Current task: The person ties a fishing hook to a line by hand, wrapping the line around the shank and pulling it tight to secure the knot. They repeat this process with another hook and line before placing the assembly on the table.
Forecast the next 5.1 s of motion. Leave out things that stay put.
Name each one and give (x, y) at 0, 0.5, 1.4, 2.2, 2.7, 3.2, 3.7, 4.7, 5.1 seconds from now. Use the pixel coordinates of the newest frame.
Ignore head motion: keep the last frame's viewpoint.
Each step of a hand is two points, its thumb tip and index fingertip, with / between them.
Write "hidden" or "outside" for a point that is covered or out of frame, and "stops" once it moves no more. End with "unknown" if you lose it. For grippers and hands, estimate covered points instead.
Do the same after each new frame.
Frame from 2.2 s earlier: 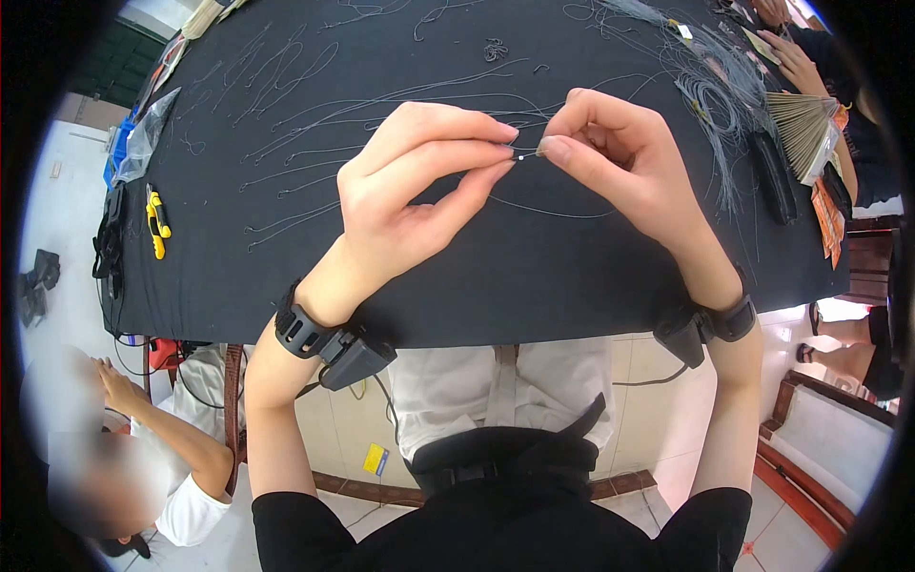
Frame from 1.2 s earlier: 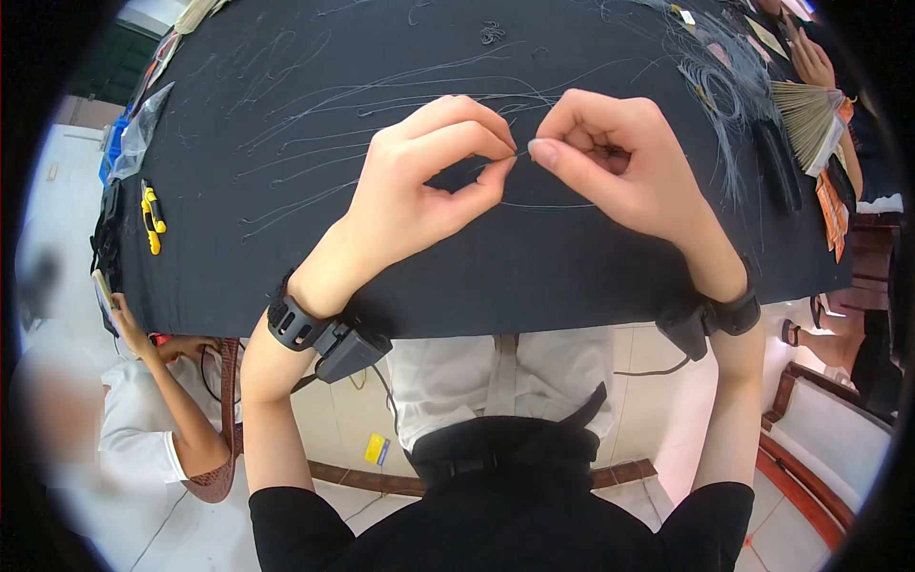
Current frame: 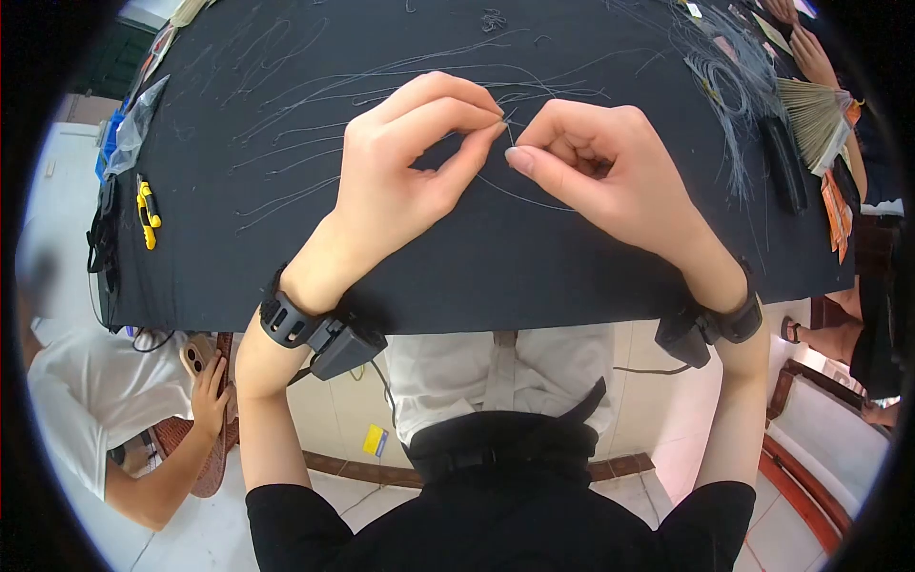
gray fishing line: (536, 203) (556, 215) (557, 215) (557, 224) (553, 221) (543, 211) (555, 221) (540, 213) (555, 218)
small fishing hook: (506, 122) (530, 161) (532, 157) (534, 164) (531, 158) (502, 122) (530, 158) (501, 110) (517, 131)
left hand: (489, 129)/(493, 124) (511, 169)/(515, 162) (514, 171)/(518, 159) (514, 175)/(519, 166) (509, 165)/(518, 154) (481, 131)/(490, 121) (506, 167)/(515, 158) (482, 119)/(492, 110) (508, 151)/(514, 145)
right hand: (521, 161)/(532, 165) (537, 124)/(542, 144) (541, 137)/(543, 155) (542, 124)/(533, 147) (526, 135)/(523, 152) (521, 151)/(519, 164) (538, 124)/(534, 146) (528, 142)/(523, 162) (537, 135)/(528, 154)

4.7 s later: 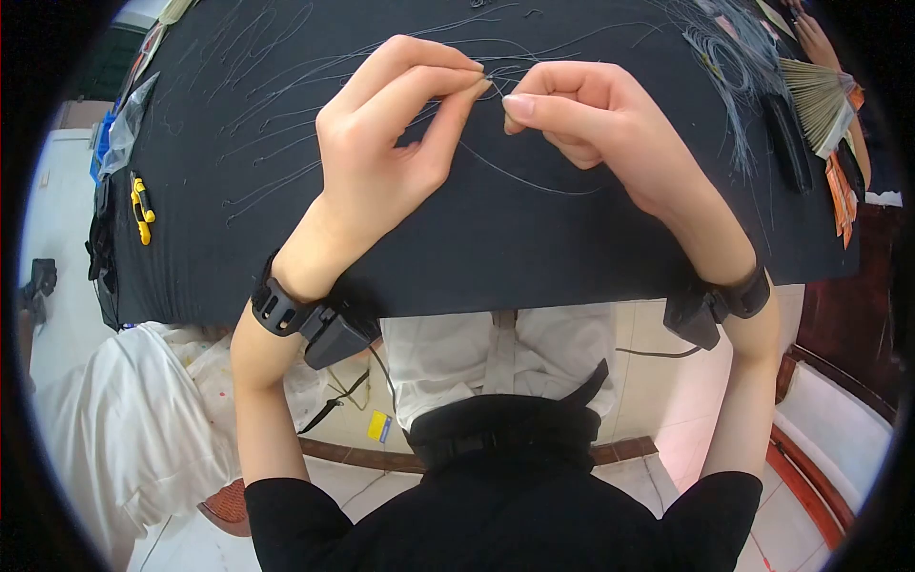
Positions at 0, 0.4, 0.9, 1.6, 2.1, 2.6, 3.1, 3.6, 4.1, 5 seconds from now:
gray fishing line: (532, 184) (548, 189) (552, 196) (536, 175) (552, 192) (538, 181) (539, 176) (550, 178) (549, 184) (531, 167)
small fishing hook: (488, 77) (505, 99) (526, 126) (494, 84) (527, 125) (501, 86) (502, 93) (524, 121) (530, 126) (500, 91)
left hand: (468, 89)/(477, 77) (496, 121)/(502, 114) (499, 133)/(509, 119) (470, 92)/(480, 82) (500, 130)/(510, 118) (480, 96)/(486, 86) (479, 100)/(489, 93) (503, 131)/(507, 120) (504, 131)/(510, 120) (475, 100)/(486, 89)
right hand: (517, 109)/(513, 132) (526, 101)/(518, 123) (529, 84)/(522, 112) (519, 106)/(509, 126) (533, 80)/(533, 108) (515, 105)/(507, 127) (518, 115)/(507, 134) (531, 83)/(529, 109) (526, 88)/(521, 115) (519, 112)/(509, 131)

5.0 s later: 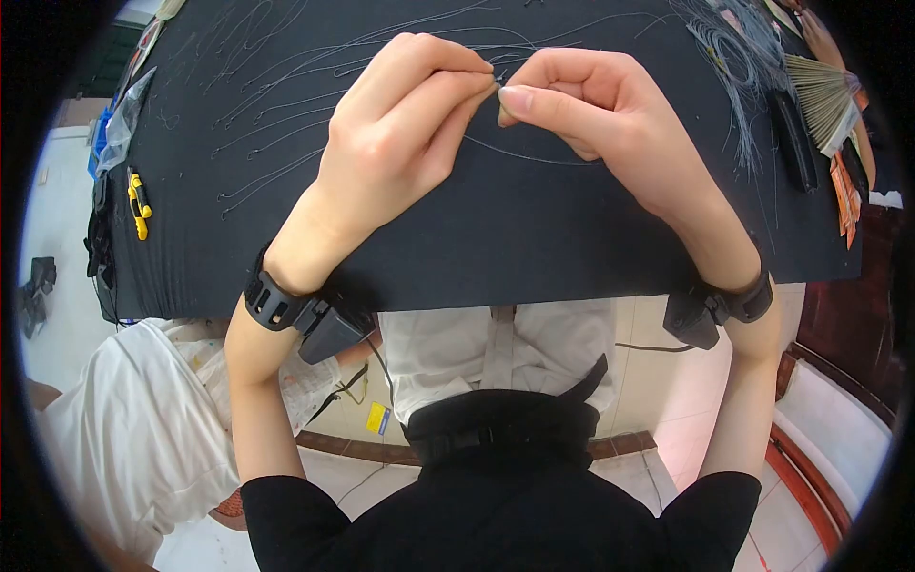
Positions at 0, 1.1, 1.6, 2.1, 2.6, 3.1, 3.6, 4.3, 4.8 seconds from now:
gray fishing line: (529, 159) (528, 153) (504, 122) (515, 133) (523, 125) (525, 134) (529, 126) (520, 101) (526, 55)
small fishing hook: (496, 80) (496, 73) (452, 27) (493, 61) (501, 68) (511, 70) (505, 75) (506, 76) (475, 50)
left hand: (470, 89)/(481, 78) (472, 77)/(474, 70) (436, 38)/(441, 30) (468, 73)/(475, 59) (479, 77)/(479, 66) (488, 78)/(492, 43) (488, 81)/(487, 67) (491, 77)/(500, 75) (464, 53)/(471, 53)
right hand: (516, 102)/(505, 121) (509, 90)/(501, 106) (559, 63)/(522, 89) (538, 48)/(507, 74) (522, 67)/(500, 75) (526, 63)/(507, 75) (522, 72)/(509, 83) (529, 70)/(519, 79) (583, 13)/(566, 17)

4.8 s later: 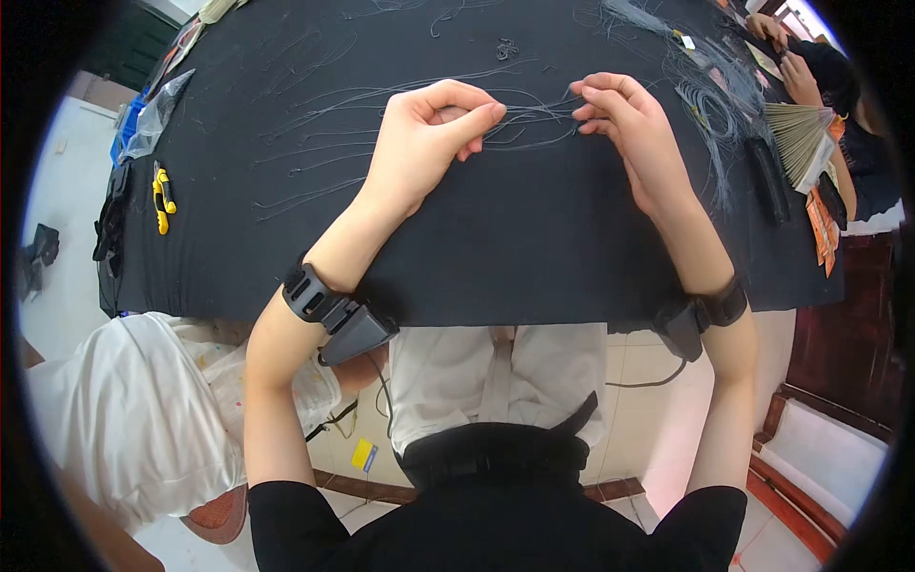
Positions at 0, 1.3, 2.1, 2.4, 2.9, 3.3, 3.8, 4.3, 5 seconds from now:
gray fishing line: (543, 117) (558, 84) (580, 76) (611, 87) (615, 92) (621, 91) stops
right hand: (589, 85)/(576, 86) (617, 65)/(612, 65) (696, 38)/(684, 33) (744, 48)/(733, 41) (753, 51)/(746, 49) (755, 54)/(748, 51) (742, 51)/(732, 47) (757, 57)/(749, 53) (782, 66)/(772, 61)

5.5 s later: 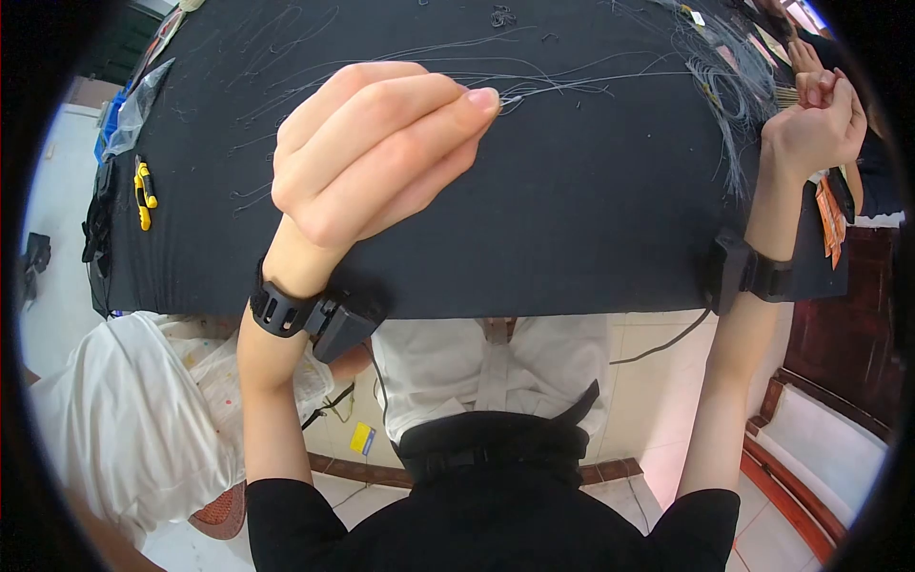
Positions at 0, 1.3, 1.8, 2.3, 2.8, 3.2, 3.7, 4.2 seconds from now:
gray fishing line: (632, 76) (627, 61) (640, 156) (552, 121) (529, 92) (471, 20) (446, 43) (445, 43)
small fishing hook: (502, 100) (486, 82) (513, 112) (519, 119) (502, 93) (323, 35) (295, 68) hidden
left hand: (472, 105)/(479, 92) (463, 85)/(473, 106) (499, 113)/(499, 119) (511, 112)/(513, 122) (492, 92)/(493, 101) (315, 37)/(314, 45) (288, 70)/(278, 78) outside

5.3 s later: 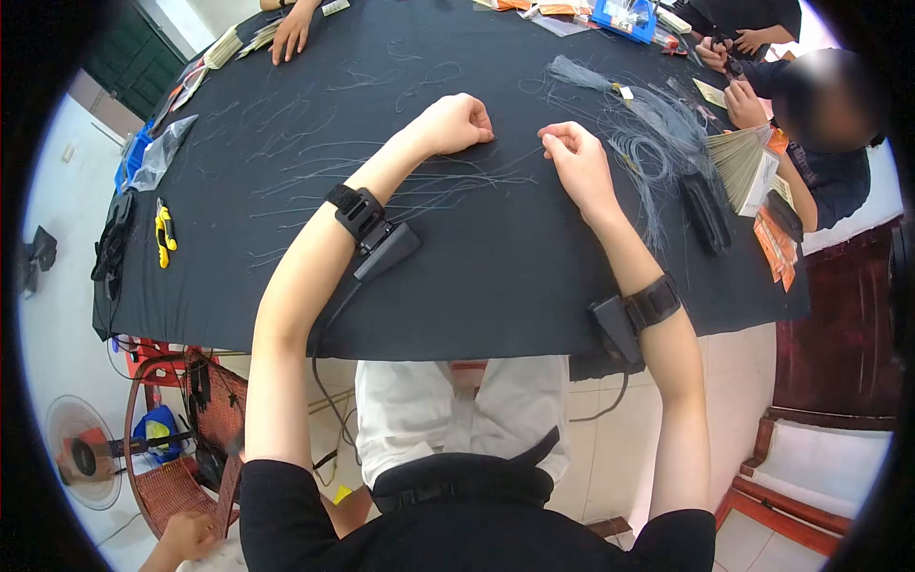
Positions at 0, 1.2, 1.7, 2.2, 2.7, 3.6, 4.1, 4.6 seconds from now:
tied bundle of fishing lines: (643, 162) (642, 164) (629, 153) (511, 152) (493, 153) (517, 141) (530, 160) (524, 158)
left hand: (489, 135)/(483, 131) (517, 221)/(519, 220) (508, 193)/(515, 184) (472, 143)/(482, 135) (451, 129)/(466, 129) (462, 136)/(472, 142) (477, 146)/(487, 146) (484, 154)/(490, 140)
right hand: (548, 135)/(542, 135) (633, 158)/(640, 155) (612, 117)/(619, 113) (480, 139)/(479, 129) (506, 151)/(508, 140) (570, 103)/(572, 103) (600, 82)/(591, 111) (499, 159)/(510, 159)

